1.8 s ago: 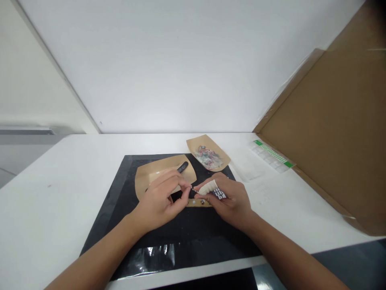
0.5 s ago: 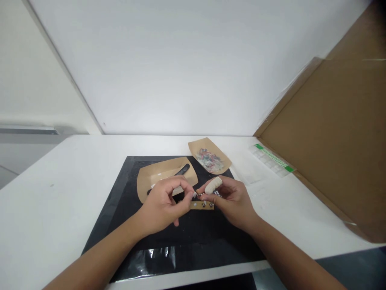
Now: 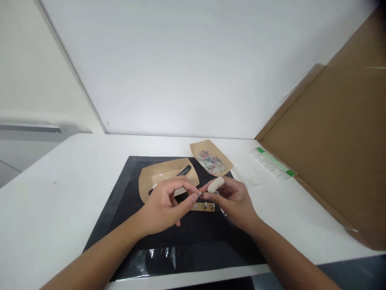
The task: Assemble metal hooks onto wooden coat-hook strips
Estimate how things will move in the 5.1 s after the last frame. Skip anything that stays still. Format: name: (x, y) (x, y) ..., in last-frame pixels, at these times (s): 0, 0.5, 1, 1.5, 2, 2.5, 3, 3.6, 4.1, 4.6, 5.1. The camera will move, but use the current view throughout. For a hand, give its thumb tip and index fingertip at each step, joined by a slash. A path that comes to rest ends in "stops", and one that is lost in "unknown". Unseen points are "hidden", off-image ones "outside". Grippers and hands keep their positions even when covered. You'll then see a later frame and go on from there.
small metal hook piece: (200, 194) (199, 195) (198, 196) (196, 199) (196, 196) (197, 199) (198, 194) (194, 202) stops
left hand: (198, 196)/(199, 196) (199, 194)/(196, 200) (195, 193)/(193, 197) (171, 169)/(172, 172) (170, 171)/(167, 174) (168, 170)/(168, 159) (193, 209)/(195, 165) (192, 213)/(200, 171) (190, 211)/(200, 173) (189, 211)/(199, 176) (190, 208)/(200, 178)
right hand: (203, 196)/(207, 194) (202, 195)/(204, 190) (201, 197)/(201, 186) (197, 201)/(208, 192) (197, 198)/(207, 191) (198, 201)/(206, 194) (200, 198)/(203, 189) (198, 202)/(202, 197) (200, 203)/(202, 201) (199, 205)/(198, 197) (196, 205)/(202, 202)

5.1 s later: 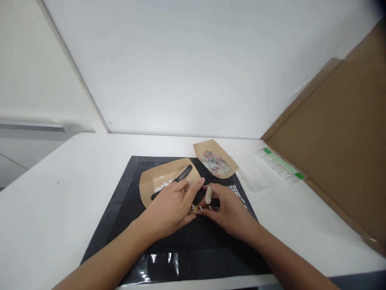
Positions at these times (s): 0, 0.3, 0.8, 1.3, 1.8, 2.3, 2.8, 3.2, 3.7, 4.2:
small metal hook piece: hidden hidden (208, 209) (209, 209) (213, 196) (208, 210) (207, 208) (205, 208) (206, 202) (206, 194)
left hand: (193, 211)/(204, 180) (192, 211)/(203, 181) (193, 210)/(203, 181) (192, 210)/(202, 183) (197, 217)/(202, 186) (206, 212)/(210, 211) (204, 209)/(209, 209) (201, 207)/(202, 210) (202, 203)/(208, 202) (199, 198)/(207, 195)
right hand: (200, 209)/(206, 205) (200, 208)/(205, 205) (207, 211)/(210, 204) (210, 211)/(214, 200) (211, 197)/(220, 186) (209, 211)/(219, 197) (207, 209)/(218, 194) (205, 212)/(216, 198) (208, 203)/(217, 193) (211, 196)/(216, 195)

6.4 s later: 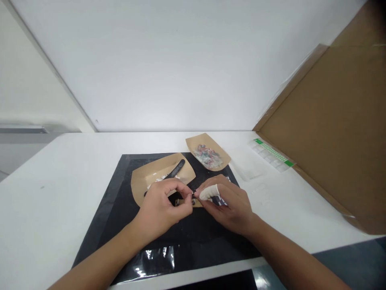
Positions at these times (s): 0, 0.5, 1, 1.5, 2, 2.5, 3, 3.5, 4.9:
left hand: (189, 199)/(191, 199) (189, 201)/(189, 200) (193, 200)/(193, 197) (193, 201)/(193, 199) (189, 202)/(190, 204) (189, 198)/(194, 197) (190, 197)/(196, 196) (191, 197)/(194, 195) (194, 200)/(200, 196)
right hand: (202, 195)/(203, 199) (198, 195)/(201, 198) (198, 195)/(203, 195) (200, 194)/(203, 195) (197, 197)/(202, 198) (197, 200)/(203, 192) (196, 200)/(203, 192) (197, 201)/(205, 190) (204, 189)/(208, 187)

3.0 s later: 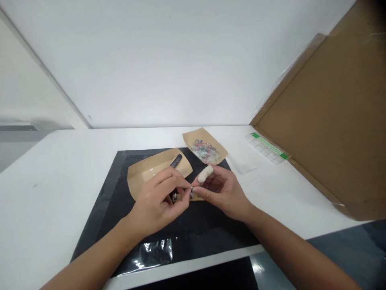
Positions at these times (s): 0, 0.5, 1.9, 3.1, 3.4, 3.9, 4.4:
right hand: (192, 193)/(199, 185) (194, 194)/(201, 184) (200, 182)/(205, 180) (200, 185)/(198, 184) (199, 186)/(200, 186) stops

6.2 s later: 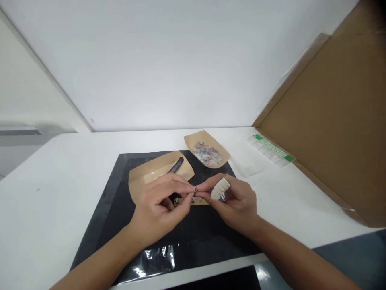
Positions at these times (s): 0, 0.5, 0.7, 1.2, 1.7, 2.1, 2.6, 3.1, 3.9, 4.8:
small metal hook piece: (195, 190) (197, 191) (197, 191) (197, 192) (196, 192) (196, 190) (197, 191) (197, 191) (201, 199) (201, 199)
left hand: (190, 195)/(197, 191) (192, 195)/(197, 191) (193, 194)/(198, 191) (193, 196)/(197, 192) (194, 193)/(196, 193) (192, 189)/(192, 192) (191, 190)/(192, 194) (176, 176)/(176, 177) (165, 166)/(162, 170) (197, 212)/(195, 196)
right hand: (199, 195)/(204, 196) (199, 195)/(205, 192) (198, 196)/(205, 190) (200, 197)/(204, 197) (201, 198)/(212, 208) (198, 193)/(204, 194) (194, 193)/(200, 184) (194, 197)/(201, 187) (205, 197)/(206, 194) (205, 200)/(204, 197)

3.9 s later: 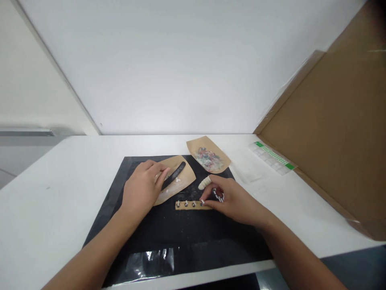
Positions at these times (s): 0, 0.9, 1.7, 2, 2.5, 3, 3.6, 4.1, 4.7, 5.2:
small metal hook piece: hidden hidden (210, 198) (207, 187) (206, 193) (201, 198) (198, 191) (198, 193) (198, 189) (198, 192)
left hand: (167, 169)/(165, 173) (197, 216)/(196, 199) (193, 206)/(193, 195) (192, 204)/(192, 194) (196, 200)/(192, 194) (196, 199)/(200, 198) (195, 194)/(199, 193) (193, 193)/(196, 195) (194, 190)/(198, 189) (193, 193)/(199, 191)
right hand: (206, 201)/(207, 198) (205, 204)/(204, 201) (210, 201)/(212, 194) (206, 189)/(215, 179) (201, 194)/(214, 179) (198, 200)/(208, 184) (201, 193)/(212, 185) (198, 194)/(204, 191) (202, 191)/(209, 192) (203, 192)/(210, 194)

